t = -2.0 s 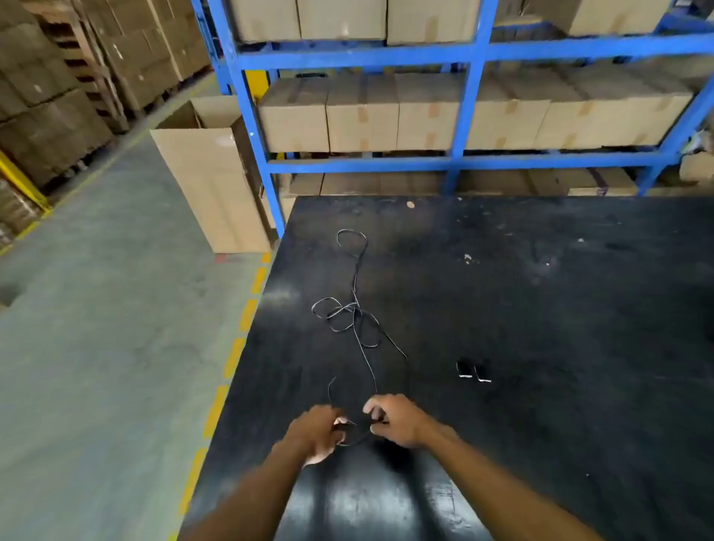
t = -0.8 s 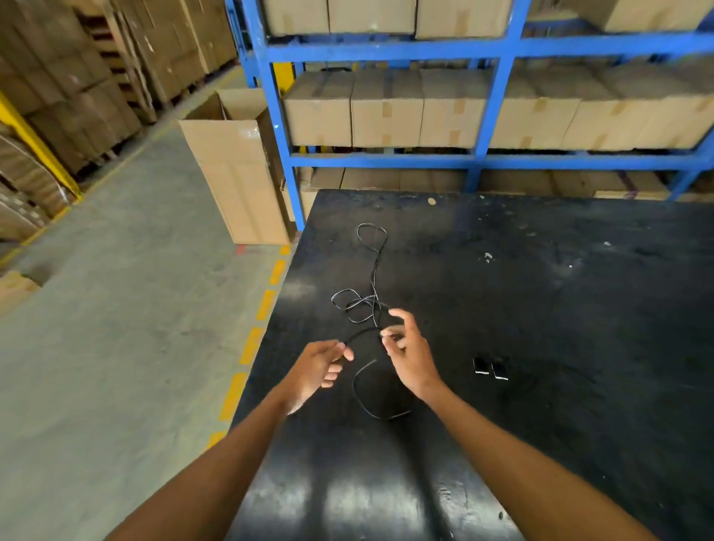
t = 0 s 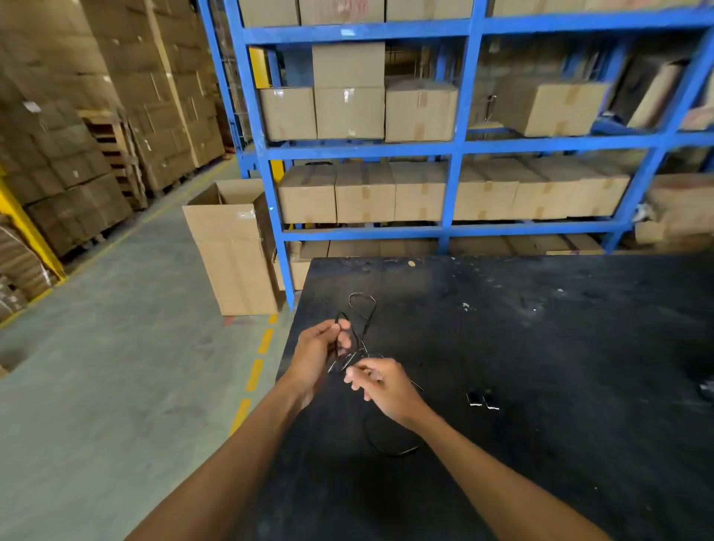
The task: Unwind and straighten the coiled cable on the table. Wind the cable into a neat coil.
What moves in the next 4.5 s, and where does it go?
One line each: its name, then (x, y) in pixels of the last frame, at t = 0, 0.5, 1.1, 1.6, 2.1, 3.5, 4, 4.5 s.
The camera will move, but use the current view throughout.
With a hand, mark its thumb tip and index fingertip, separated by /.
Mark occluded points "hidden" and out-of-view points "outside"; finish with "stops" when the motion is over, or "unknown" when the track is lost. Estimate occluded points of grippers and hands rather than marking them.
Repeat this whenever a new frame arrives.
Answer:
black cable: (359, 351) (353, 393) (360, 427) (360, 420) (338, 408) (257, 310) (319, 355) (229, 322)
left hand: (337, 328)/(353, 330) (318, 263)/(337, 260) (300, 296)/(314, 307) (278, 260)/(291, 270) (273, 277)/(285, 291) (200, 201)/(224, 194) (241, 291)/(239, 314) (159, 202)/(182, 209)
right hand: (351, 369)/(347, 380) (340, 335)/(333, 350) (340, 295)/(331, 303) (323, 277)/(320, 299) (295, 282)/(293, 306) (268, 323)/(266, 347) (289, 276)/(281, 286) (244, 348)/(241, 376)

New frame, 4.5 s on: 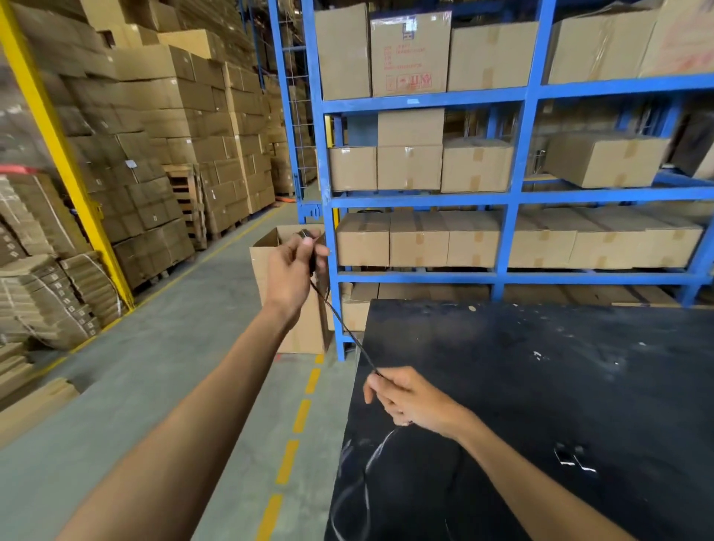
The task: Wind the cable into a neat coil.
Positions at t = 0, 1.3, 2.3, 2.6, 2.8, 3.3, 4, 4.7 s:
black cable: (359, 348) (374, 323) (337, 362) (369, 338) (382, 304) (338, 320) (345, 302) (324, 331)
left hand: (306, 241)/(323, 247) (309, 293)/(311, 304) (282, 248)/(294, 259) (303, 307)/(302, 320) (321, 315)/(317, 345) (268, 220)/(290, 219) (277, 294)/(274, 302) (301, 285)/(295, 329)
right hand: (370, 374)/(369, 400) (399, 330)/(390, 350) (351, 403)/(353, 429) (407, 345)/(388, 347) (424, 287)/(410, 291) (350, 341)/(334, 354) (417, 294)/(411, 318) (437, 300)/(422, 315)

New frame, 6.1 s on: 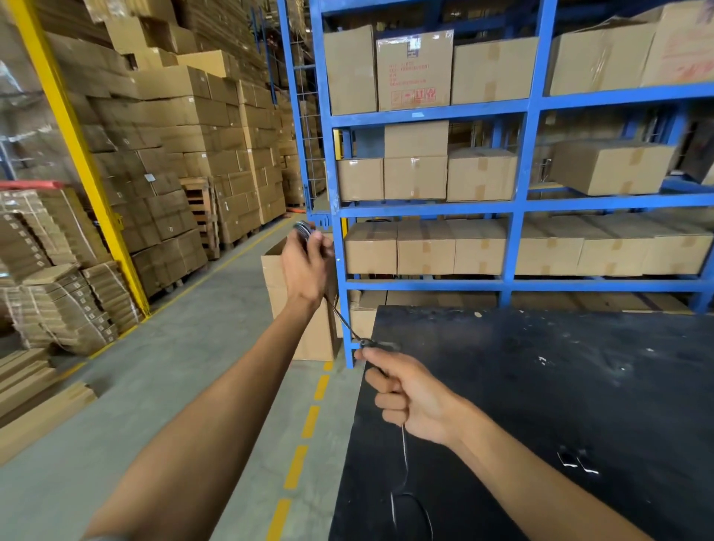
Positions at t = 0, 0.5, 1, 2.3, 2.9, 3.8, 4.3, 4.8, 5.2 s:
black cable: (338, 312) (377, 289) (362, 315) (319, 227) (339, 288) (337, 329) (338, 291) (399, 329) (394, 276)
left hand: (314, 232)/(322, 236) (336, 297)/(337, 307) (359, 291)/(356, 317) (324, 217)/(336, 237) (326, 256)/(337, 281) (331, 286)/(336, 325) (342, 270)/(356, 283) (401, 293)/(408, 327) (383, 252)/(406, 257)
right hand: (364, 350)/(357, 355) (443, 279)/(430, 290) (486, 233)/(474, 246) (348, 296)/(345, 324) (369, 268)/(363, 275) (374, 299)/(372, 309) (360, 360)/(348, 377) (423, 291)/(430, 296) (412, 331)/(400, 340)

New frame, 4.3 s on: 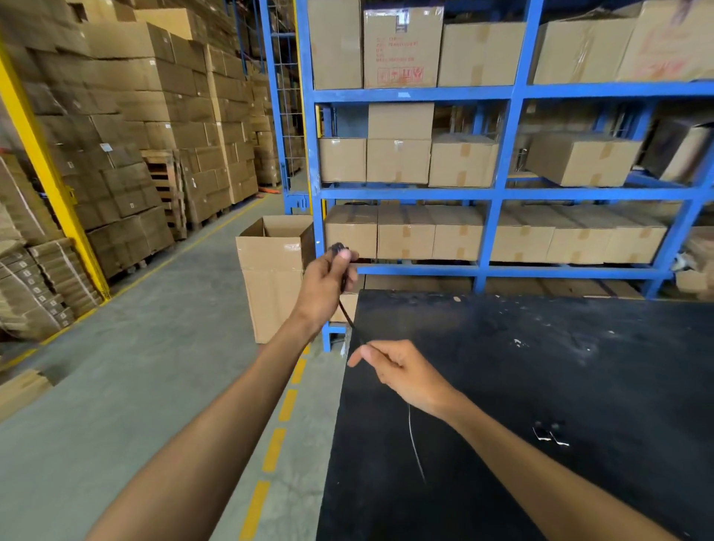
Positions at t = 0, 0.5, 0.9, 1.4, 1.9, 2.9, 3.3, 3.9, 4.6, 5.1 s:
black cable: (340, 273) (404, 313) (396, 259) (437, 307) (458, 271) (468, 271) (481, 289) (500, 297) (499, 293) (482, 277)
left hand: (344, 251)/(357, 266) (408, 277)/(415, 312) (387, 234)/(410, 240) (437, 296)/(442, 318) (449, 245)/(469, 260) (471, 249)/(485, 255) (479, 264)/(501, 277) (494, 285)/(519, 302) (509, 260)/(517, 292) (461, 249)/(476, 268)
right hand: (364, 345)/(351, 362) (429, 275)/(435, 280) (413, 315)/(401, 325) (458, 284)/(453, 295) (475, 293)/(466, 310) (468, 298)/(470, 294) (474, 295)/(494, 286) (500, 306)/(497, 275) (508, 278)/(518, 276) (507, 282)/(504, 257)

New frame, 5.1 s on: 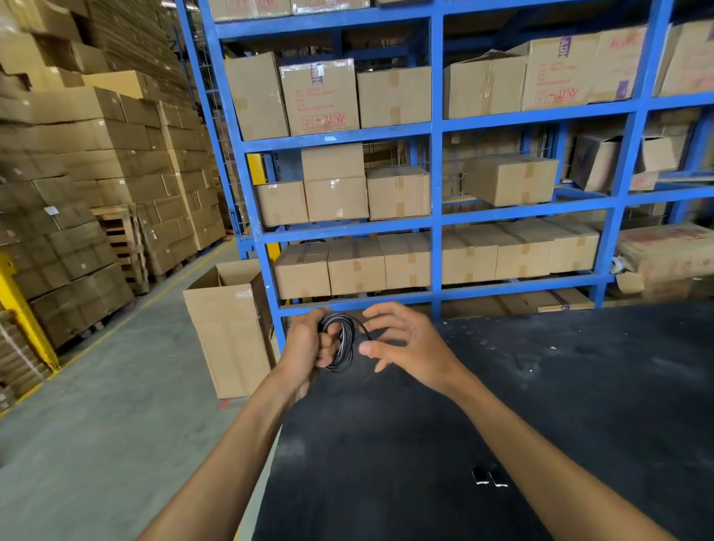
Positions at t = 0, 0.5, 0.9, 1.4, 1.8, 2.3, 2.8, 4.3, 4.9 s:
black cable: (340, 340) (344, 341) (345, 332) (359, 314) (355, 319) (336, 311) (339, 315) (352, 306) (376, 323)
left hand: (324, 309)/(331, 332) (330, 307)/(330, 337) (329, 301)/(332, 329) (348, 276)/(355, 319) (346, 302)/(347, 331) (316, 292)/(329, 305) (323, 297)/(334, 308) (345, 306)/(364, 297) (370, 323)/(384, 326)
right hand: (360, 345)/(363, 315) (347, 341)/(344, 321) (346, 332)/(345, 322) (367, 304)/(366, 311) (362, 309)/(360, 310) (374, 330)/(360, 322) (348, 349)/(348, 340) (361, 325)/(383, 313) (383, 338)/(377, 320)

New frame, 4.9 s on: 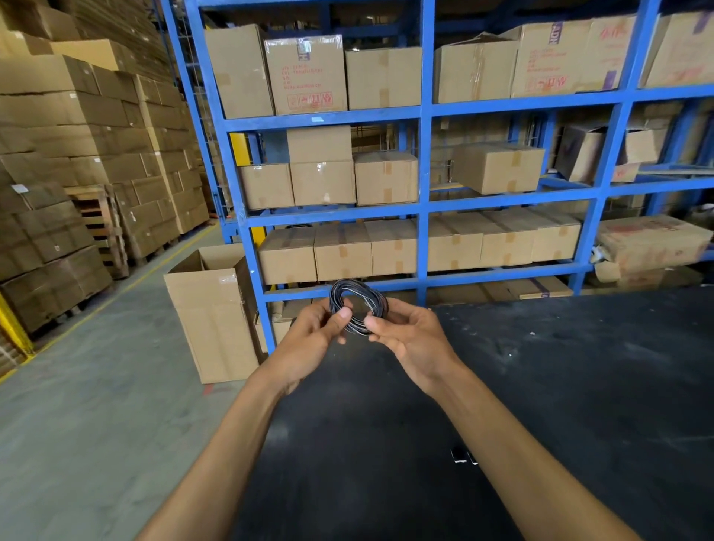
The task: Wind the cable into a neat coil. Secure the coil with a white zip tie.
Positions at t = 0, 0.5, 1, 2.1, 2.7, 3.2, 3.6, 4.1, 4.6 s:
black cable: (358, 307) (395, 353) (422, 386) (436, 396) (437, 386) (434, 384) (425, 378) (419, 373) (417, 370)
black tie strap with white tip: (473, 458) (473, 458) (473, 458) (485, 426) (452, 373) (448, 371) (437, 365) (431, 363) (429, 367)
left hand: (352, 306)/(366, 309) (389, 357)/(399, 357) (418, 388)/(425, 385) (433, 398)/(440, 394) (432, 389)/(442, 384) (429, 388)/(438, 383) (419, 381)/(425, 377) (415, 375)/(422, 370) (413, 369)/(418, 366)
right hand: (365, 322)/(360, 304) (403, 362)/(402, 349) (460, 396)/(457, 396) (495, 423)/(494, 416) (451, 375)/(459, 367) (443, 367)/(447, 356) (433, 357)/(432, 350) (433, 359)/(434, 354) (420, 373)/(421, 359)

